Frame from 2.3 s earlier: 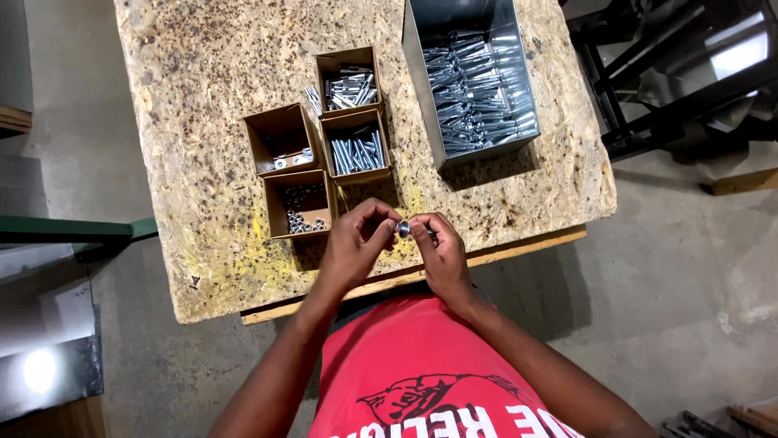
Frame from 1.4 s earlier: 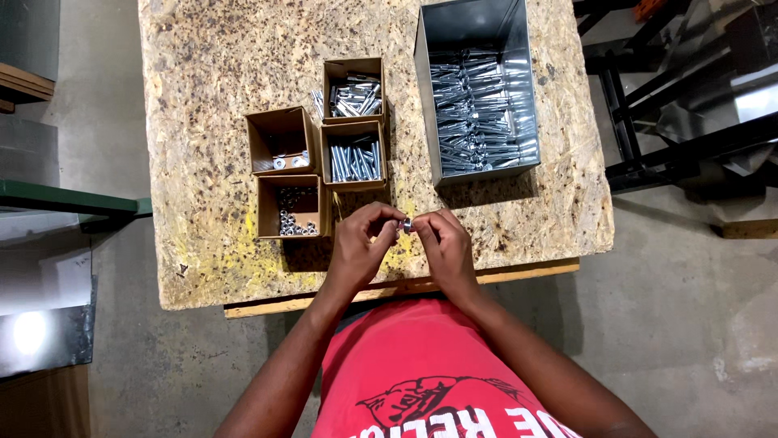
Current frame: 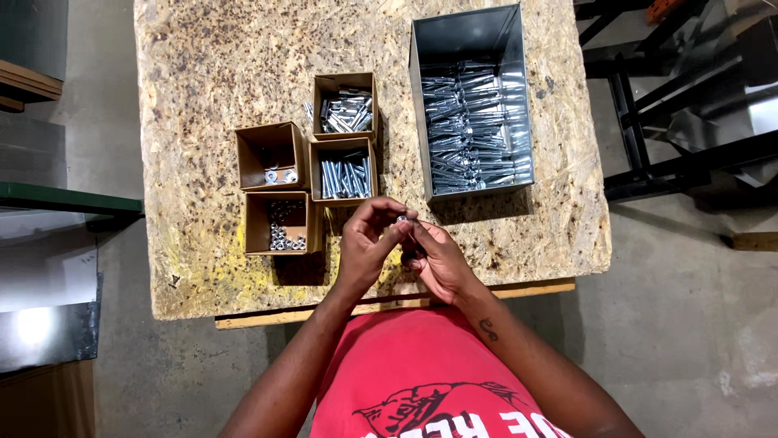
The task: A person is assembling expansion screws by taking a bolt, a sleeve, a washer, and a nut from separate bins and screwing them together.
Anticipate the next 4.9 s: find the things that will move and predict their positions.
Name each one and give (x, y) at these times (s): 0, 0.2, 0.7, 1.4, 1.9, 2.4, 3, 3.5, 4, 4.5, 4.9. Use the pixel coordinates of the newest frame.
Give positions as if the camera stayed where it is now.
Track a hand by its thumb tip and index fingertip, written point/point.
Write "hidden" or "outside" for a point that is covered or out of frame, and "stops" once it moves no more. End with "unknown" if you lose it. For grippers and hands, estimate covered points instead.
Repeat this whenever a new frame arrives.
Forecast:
assembled silver expansion screw: (407, 226) (410, 229) (417, 227) (423, 229) (424, 235) (481, 117) hidden hidden hidden hidden hidden
silver threaded bolt: hidden hidden hidden hidden hidden hidden hidden (414, 204) (424, 225) (399, 201) (365, 248)
silver metal sleeve: hidden hidden hidden hidden hidden hidden hidden hidden (356, 98) (364, 190) (353, 245)
left hand: (408, 223)/(403, 209) (400, 217)/(410, 212) (391, 205)/(381, 194) (423, 225)/(412, 220) (414, 229)/(410, 215) (360, 181)/(357, 171) (363, 175)/(356, 163) (356, 117)/(352, 114) (357, 114)/(356, 86) (351, 190)/(364, 179) (344, 250)/(351, 223)
right hand: (410, 221)/(398, 228) (414, 218)/(403, 228) (421, 216)/(408, 229) (424, 220)/(414, 239) (417, 224)/(419, 244) (485, 119)/(480, 117) (436, 186)/(433, 172) (415, 195)/(398, 188) (425, 229)/(417, 212) (396, 205)/(393, 185) (367, 228)/(370, 223)

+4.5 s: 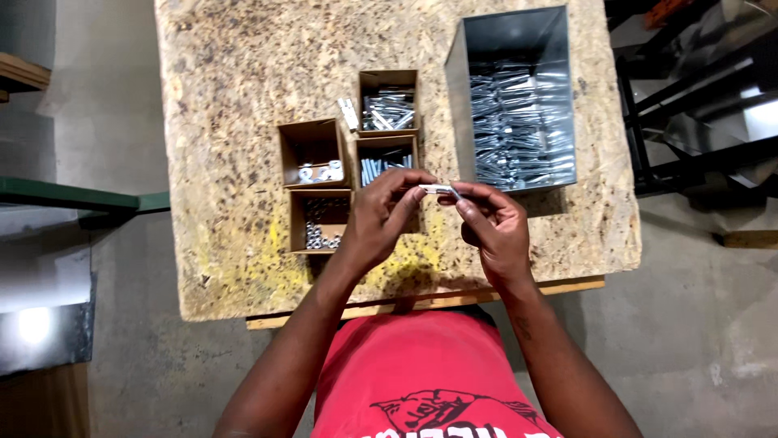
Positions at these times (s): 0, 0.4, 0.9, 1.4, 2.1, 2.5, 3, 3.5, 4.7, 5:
silver threaded bolt: (461, 200) (413, 246) (389, 261) (389, 272) (377, 259) (384, 265) (386, 256) (385, 274) (398, 280) (414, 277)
silver metal sleeve: (435, 189) (408, 243) (390, 262) (389, 273) (378, 261) (385, 268) (388, 260) (385, 276) (399, 282) (417, 279)
flat silver washer: hidden hidden hidden hidden hidden hidden (372, 248) (384, 262) (396, 268) (409, 270)
left hand: (422, 188)/(434, 177) (415, 249)/(412, 222) (332, 162)/(330, 152) (346, 150)/(349, 153) (339, 157)/(348, 151) (330, 151)/(337, 153) (368, 243)/(369, 236) (347, 228)/(353, 227) (367, 236)/(368, 233) (395, 281)/(401, 276)
right hand: (458, 204)/(454, 183) (419, 226)/(413, 221) (388, 251)/(378, 260) (389, 265)/(379, 272) (377, 253)/(365, 258) (385, 261)/(373, 265) (390, 252)/(383, 253) (392, 267)/(387, 267) (404, 276)/(399, 272) (417, 273)/(411, 275)

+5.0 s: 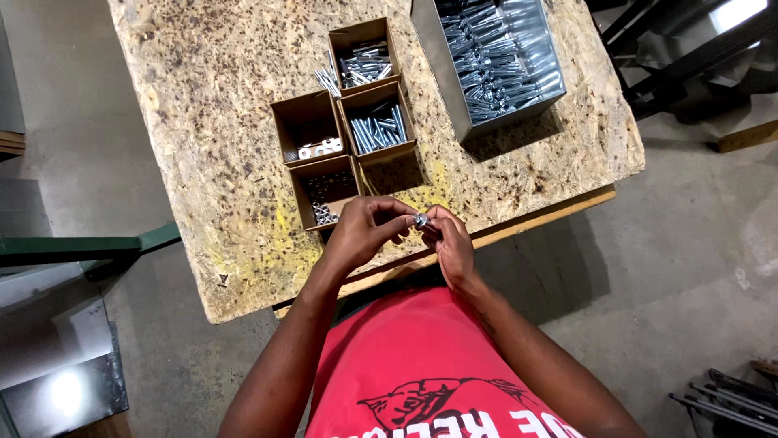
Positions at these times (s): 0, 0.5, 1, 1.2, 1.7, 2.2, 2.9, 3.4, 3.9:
silver threaded bolt: (429, 226) (449, 205) (467, 170) (476, 158) (480, 160) (484, 150) (477, 158) stops
silver metal sleeve: (432, 227) (452, 206) (469, 171) (478, 160) (481, 161) hidden hidden (478, 163) hidden
flat silver washer: (422, 220) (442, 203) (459, 168) (469, 156) (473, 156) hidden hidden (468, 157) hidden
small hex nut: (418, 220) (446, 198) (467, 160) (473, 148) (484, 141) hidden hidden (479, 143) hidden
left hand: (412, 223)/(417, 218) (441, 190)/(449, 188) (459, 155)/(467, 150) (466, 144)/(472, 138) (478, 135)/(485, 130) (487, 135)/(496, 121) (483, 134)/(489, 121) (476, 134)/(478, 128) (486, 142)/(488, 126)
right hand: (431, 221)/(426, 225) (458, 201)/(447, 209) (477, 168)/(464, 176) (489, 154)/(475, 162) (480, 151)/(473, 153) (480, 144)/(474, 148) (476, 154)/(472, 155) (477, 158)/(468, 160) (479, 154)/(465, 153)

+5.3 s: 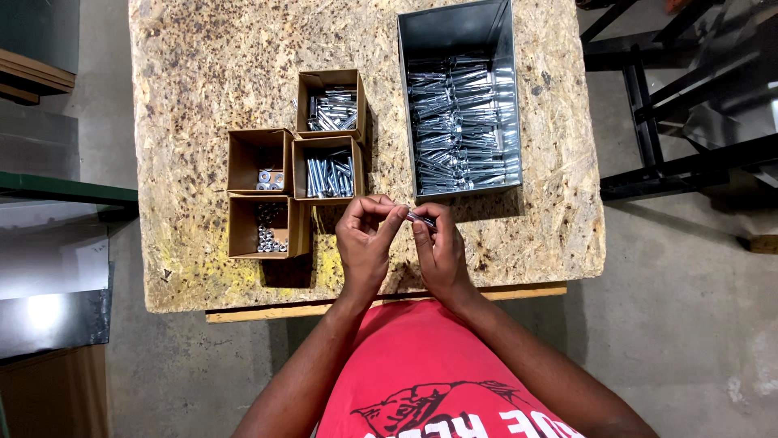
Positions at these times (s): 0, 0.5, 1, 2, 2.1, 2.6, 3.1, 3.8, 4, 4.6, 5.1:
silver threaded bolt: (421, 219) (420, 218) (433, 221) (431, 221) (431, 224) (425, 242) hidden hidden hidden hidden hidden
silver metal sleeve: (422, 219) (421, 218) (435, 222) (433, 222) (433, 224) (426, 243) hidden hidden hidden hidden hidden
silver threaded bolt: hidden hidden hidden hidden hidden hidden hidden hidden hidden (317, 167) (344, 226)
left hand: (405, 208)/(392, 212) (413, 203)/(399, 213) (417, 213)/(417, 200) (417, 211)/(413, 196) (418, 218)/(417, 216) (412, 232)/(418, 229) (303, 226)/(308, 218) (296, 238)/(298, 233) (292, 243)/(292, 237) (281, 196)/(286, 188) (328, 99)/(328, 97)
right hand: (419, 221)/(417, 213) (422, 226)/(423, 217) (431, 222)/(432, 215) (434, 219)/(427, 213) (431, 220)/(424, 214) (424, 233)/(418, 247) (469, 101)/(468, 90) (320, 178)/(313, 161) (323, 179)/(332, 168) (328, 183)/(326, 170) (353, 244)/(354, 228)

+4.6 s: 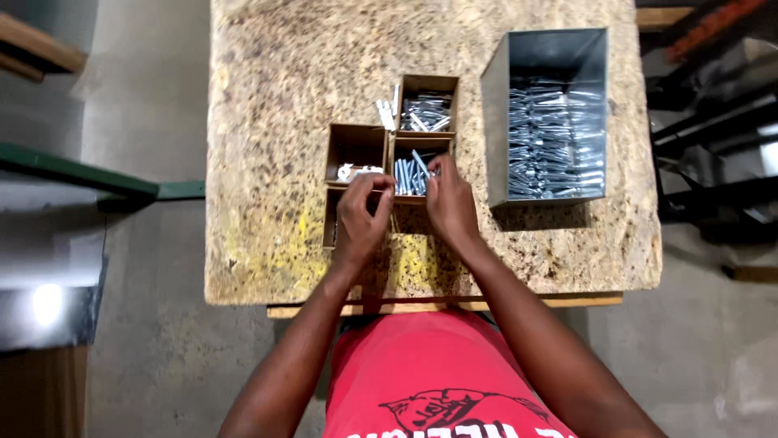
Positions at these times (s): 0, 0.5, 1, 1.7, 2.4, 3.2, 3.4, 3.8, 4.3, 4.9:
silver threaded bolt: (422, 165) (443, 225) (467, 228) (464, 212) (419, 249) (440, 274) (440, 277) (439, 266) (425, 273) (415, 276)
silver metal sleeve: hidden hidden (447, 91) (410, 187) (413, 245) (441, 276) (441, 278) (441, 268) (426, 274) (416, 277)
left hand: (389, 191)/(395, 183) (411, 104)/(412, 103) (428, 83)/(432, 79) (388, 182)/(394, 171) (415, 254)/(419, 249) (379, 168)/(384, 161) (381, 166)/(384, 163) (398, 170)/(399, 172) (399, 271)/(408, 265) (391, 272)/(397, 266)
right hand: (432, 182)/(429, 170) (453, 242)/(452, 228) (473, 246)/(473, 227) (478, 229)/(474, 209) (425, 252)/(413, 247) (451, 278)/(444, 273) (452, 281)/(447, 277) (452, 273)/(443, 265) (439, 277)/(429, 273) (431, 278)/(421, 277)

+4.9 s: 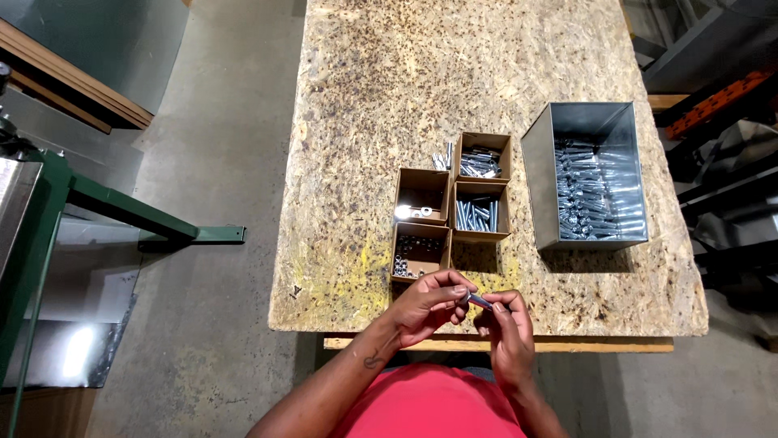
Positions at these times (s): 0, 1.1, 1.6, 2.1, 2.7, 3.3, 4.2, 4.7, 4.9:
silver threaded bolt: (481, 302) (470, 300) (478, 304) (485, 302) (501, 293) (545, 290) (587, 278) (578, 268) (576, 269)
silver metal sleeve: (483, 303) (472, 304) (479, 308) (486, 306) (502, 296) (547, 291) (589, 278) (579, 269) (578, 270)
flat silver washer: (468, 297) (464, 288) (474, 293) (482, 289) (495, 285) (536, 280) (575, 269) (566, 261) (565, 263)
small hex nut: hidden hidden hidden hidden (496, 283) (545, 276) (604, 266) (563, 260) (585, 261)
left hand: (466, 293)/(469, 288) (426, 265)/(425, 252) (436, 241)/(437, 256) (431, 242)/(434, 258) (499, 287)/(503, 277) (547, 281)/(542, 271) (606, 266)/(607, 259) (579, 256)/(571, 260) (580, 265)/(587, 260)
right hand: (497, 304)/(486, 303) (477, 303)/(477, 297) (482, 305)/(483, 303) (490, 304)/(489, 301) (507, 296)/(505, 294) (556, 295)/(545, 289) (596, 281)/(584, 274) (589, 272)/(579, 267) (590, 274)/(578, 270)

